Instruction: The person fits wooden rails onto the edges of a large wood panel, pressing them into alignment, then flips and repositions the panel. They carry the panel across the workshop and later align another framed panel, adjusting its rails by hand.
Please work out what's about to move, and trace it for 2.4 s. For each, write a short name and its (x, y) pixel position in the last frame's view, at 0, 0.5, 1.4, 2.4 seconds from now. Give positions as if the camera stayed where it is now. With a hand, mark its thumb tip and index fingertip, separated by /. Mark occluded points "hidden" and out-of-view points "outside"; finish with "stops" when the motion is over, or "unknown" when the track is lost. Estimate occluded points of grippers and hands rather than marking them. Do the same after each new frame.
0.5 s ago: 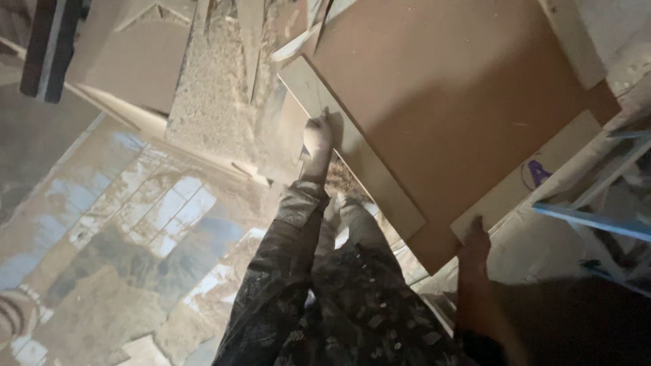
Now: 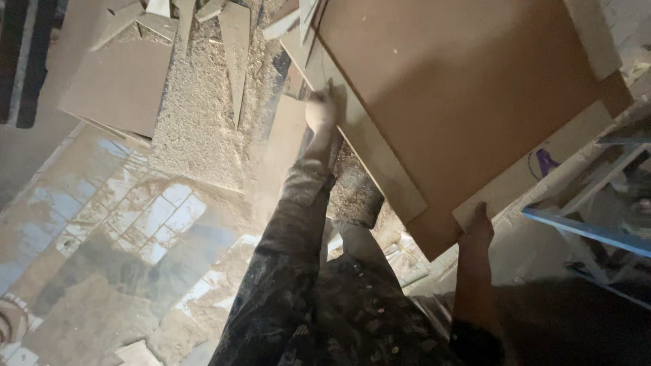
large brown wood panel with pale rails: (453, 94) (453, 128) (437, 138) (439, 133)
left hand: (331, 73)/(326, 91) (315, 141)/(308, 157) (305, 109)/(302, 122) (317, 137)/(315, 146)
right hand: (485, 202)/(474, 202) (477, 235)/(480, 227) (454, 233)/(454, 226) (451, 246)/(446, 240)

